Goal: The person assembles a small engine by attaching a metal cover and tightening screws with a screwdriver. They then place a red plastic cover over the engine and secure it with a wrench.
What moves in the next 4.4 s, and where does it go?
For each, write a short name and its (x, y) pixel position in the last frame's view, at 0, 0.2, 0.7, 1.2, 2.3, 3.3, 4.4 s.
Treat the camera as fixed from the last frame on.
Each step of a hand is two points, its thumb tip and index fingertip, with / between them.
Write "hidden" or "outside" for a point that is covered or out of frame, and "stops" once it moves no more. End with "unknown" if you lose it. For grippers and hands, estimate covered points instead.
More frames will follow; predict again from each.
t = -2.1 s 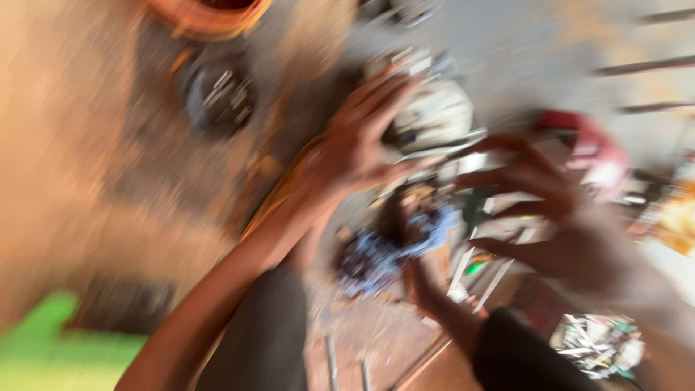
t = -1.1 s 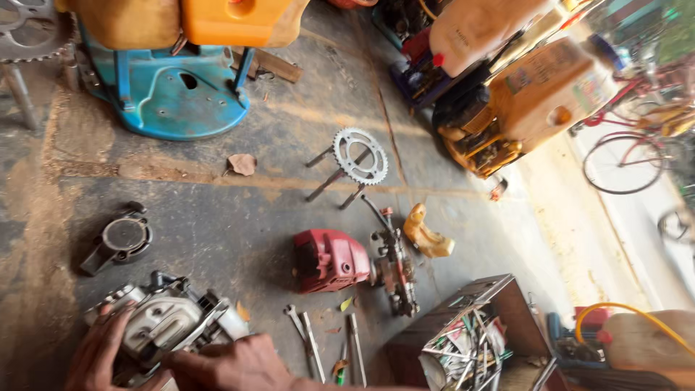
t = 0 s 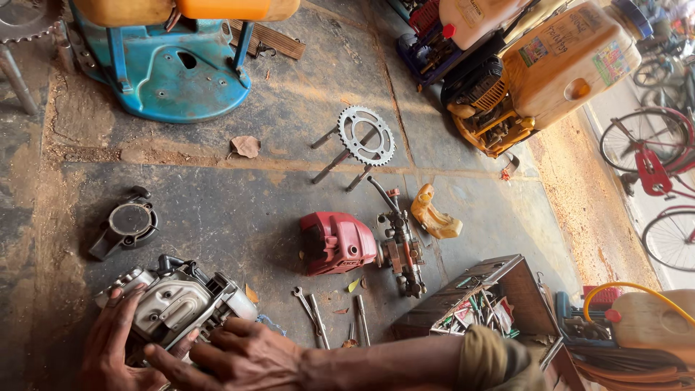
small metal engine: (176, 315) (174, 315) (183, 300) (170, 300) (171, 300) (168, 303) (163, 306)
green T-handle screwdriver: hidden hidden (240, 334) (231, 319) (218, 330) (205, 334) (217, 351)
left hand: (175, 338)/(134, 285) (183, 342)/(132, 288) (206, 315)/(144, 277) (198, 316)/(131, 281) (203, 316)/(132, 282) (199, 321)/(128, 286) (195, 323)/(125, 286)
right hand: outside/(165, 356) (193, 363)/(163, 311) (251, 364)/(203, 344) (286, 288)/(232, 330) (251, 353)/(202, 339) (211, 347)/(221, 334) (227, 349)/(222, 332)

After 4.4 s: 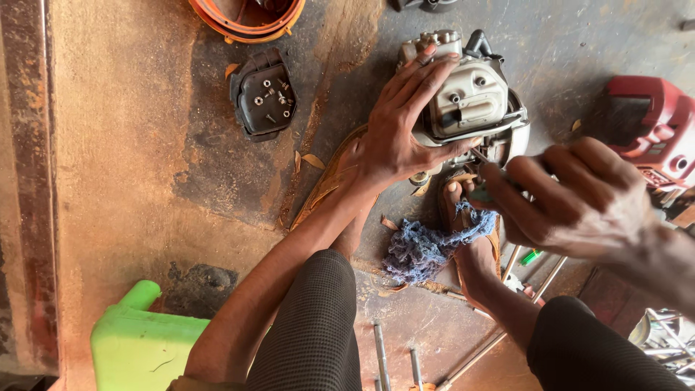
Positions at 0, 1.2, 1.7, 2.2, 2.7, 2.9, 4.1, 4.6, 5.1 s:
small metal engine: (465, 106) (482, 94) (478, 100) (478, 106) (472, 107) (471, 104) (462, 106) (454, 98) (450, 95)
green T-handle screwdriver: (486, 187) (518, 164) (617, 148) (688, 133) (621, 101) (582, 94) (517, 111) (495, 134) (507, 113)
left hand: (475, 144)/(452, 59) (460, 145)/(463, 52) (450, 147)/(458, 60) (466, 165)/(464, 64) (463, 155)/(462, 67) (464, 155)/(463, 64) (466, 153)/(464, 64) (467, 146)/(459, 71) (468, 145)/(467, 64)
right hand: (497, 192)/(507, 173) (518, 181)/(514, 142) (603, 165)/(610, 141) (674, 144)/(674, 132) (619, 90)/(638, 82) (588, 93)/(595, 80) (515, 125)/(509, 94) (486, 159)/(475, 173) (477, 146)/(463, 145)

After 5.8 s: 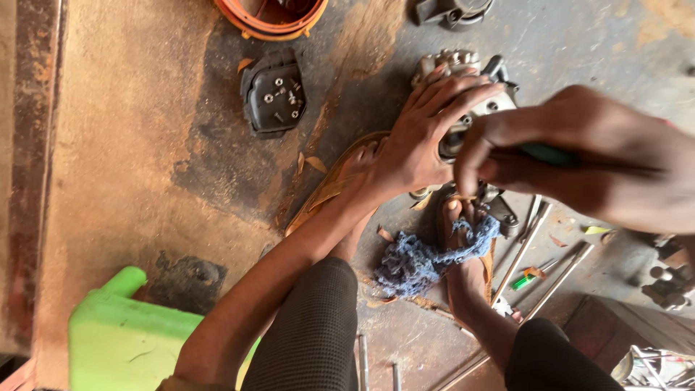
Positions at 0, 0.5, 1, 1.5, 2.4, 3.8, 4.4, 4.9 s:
green T-handle screwdriver: (539, 152) (555, 127) (516, 164) (502, 158) (493, 145) (492, 172) (478, 183) (513, 145)
right hand: (495, 184)/(474, 196) (514, 158)/(489, 155) (485, 208)/(468, 231) (477, 176)/(460, 196) (548, 95)/(528, 126) (470, 127)/(503, 146) (454, 186)/(428, 176) (471, 121)/(493, 118)

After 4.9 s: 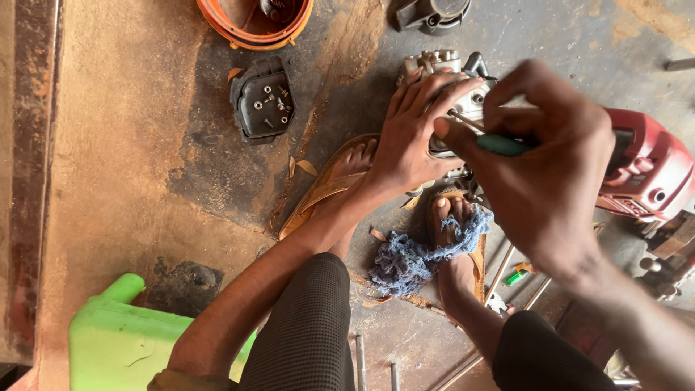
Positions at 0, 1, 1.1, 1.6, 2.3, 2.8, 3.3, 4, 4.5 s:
green T-handle screwdriver: (495, 141) (487, 178) (493, 181) (477, 174) (513, 148) (505, 153) (516, 158) (508, 160) (508, 161)
right hand: (454, 121)/(475, 117) (457, 199)/(476, 122) (473, 215)/(484, 134) (454, 210)/(447, 150) (484, 129)/(475, 157) (522, 162)/(487, 129) (519, 178)/(526, 133) (504, 161)/(500, 123) (512, 166)/(485, 156)

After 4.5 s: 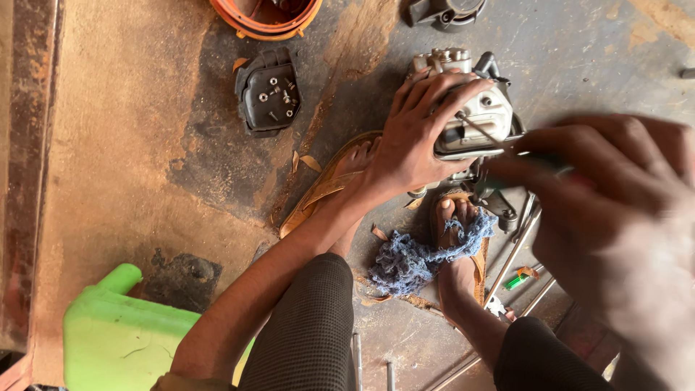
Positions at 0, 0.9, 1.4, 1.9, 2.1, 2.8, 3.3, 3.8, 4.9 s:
small metal engine: (465, 122) (467, 123) (466, 124) (464, 122) (466, 122) (467, 122) (472, 122) (490, 131) (482, 109)
green T-handle screwdriver: (519, 163) (511, 165) (518, 174) (513, 169) (511, 168) (495, 164) (503, 174) (612, 259) hidden
left hand: (475, 163)/(484, 82) (478, 162)/(489, 83) (475, 163)/(488, 84) (472, 163)/(486, 83) (473, 164)/(486, 83) (453, 157)/(485, 84) (472, 166)/(487, 85) (475, 166)/(496, 86) (443, 58)/(426, 59)
right hand: (522, 169)/(496, 156) (521, 188)/(499, 162) (514, 169)/(513, 131) (491, 167)/(496, 109) (502, 197)/(526, 131) (486, 173)/(504, 123) (496, 179)/(512, 156) (609, 268)/(615, 263) (431, 154)/(519, 69)

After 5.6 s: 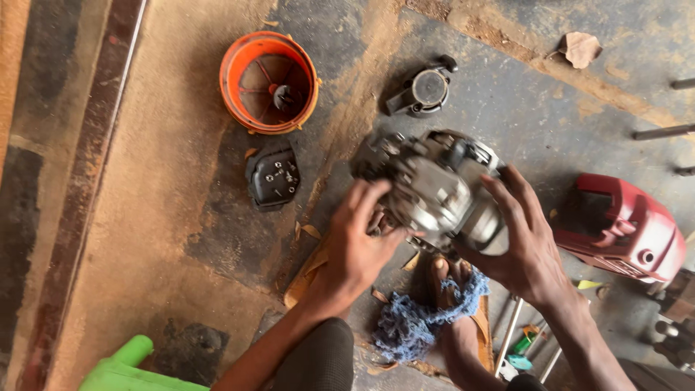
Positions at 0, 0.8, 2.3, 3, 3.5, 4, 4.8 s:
small metal engine: (432, 193) (479, 201) (485, 209) (454, 188) (454, 189) (455, 189) (474, 173)
red plastic engine cover: (619, 228) (619, 228) (611, 271) (494, 232) (488, 236) (492, 233) (497, 217)
left hand: (417, 222)/(394, 183) (422, 257)/(431, 245) (448, 278)/(450, 202) (445, 294)/(434, 222) (439, 294)/(436, 198) (449, 300)/(442, 203) (446, 278)/(448, 203)
right hand: (458, 251)/(489, 176) (501, 245)/(509, 204) (604, 335)/(691, 280) (517, 286)/(569, 242) (523, 290)/(562, 237) (536, 276)/(555, 235) (531, 267)/(554, 222)

